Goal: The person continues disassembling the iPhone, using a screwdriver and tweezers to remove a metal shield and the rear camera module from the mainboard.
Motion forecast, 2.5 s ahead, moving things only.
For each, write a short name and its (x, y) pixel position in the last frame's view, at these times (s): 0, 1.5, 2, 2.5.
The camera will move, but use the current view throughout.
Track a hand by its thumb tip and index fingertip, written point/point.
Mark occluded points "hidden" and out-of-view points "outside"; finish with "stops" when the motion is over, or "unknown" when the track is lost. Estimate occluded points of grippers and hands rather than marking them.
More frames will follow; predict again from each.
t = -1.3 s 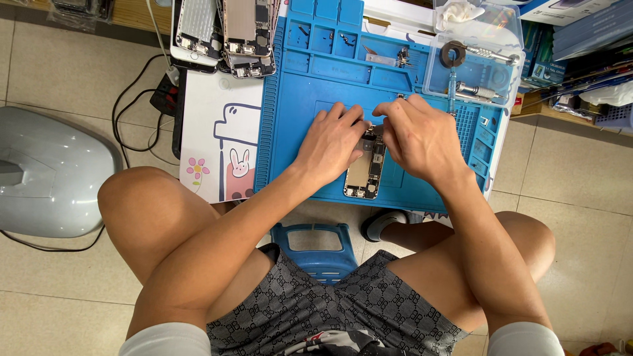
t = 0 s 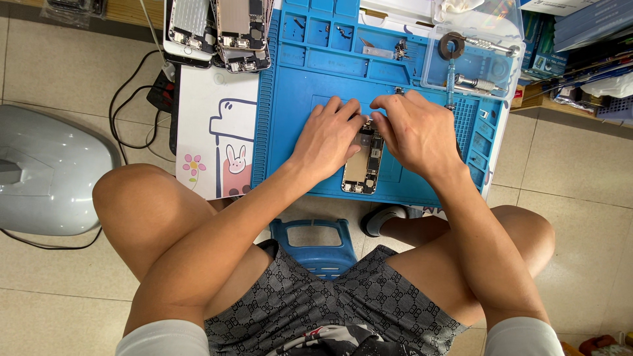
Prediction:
right hand: (381, 109)/(376, 105) (378, 125)/(383, 111) stops

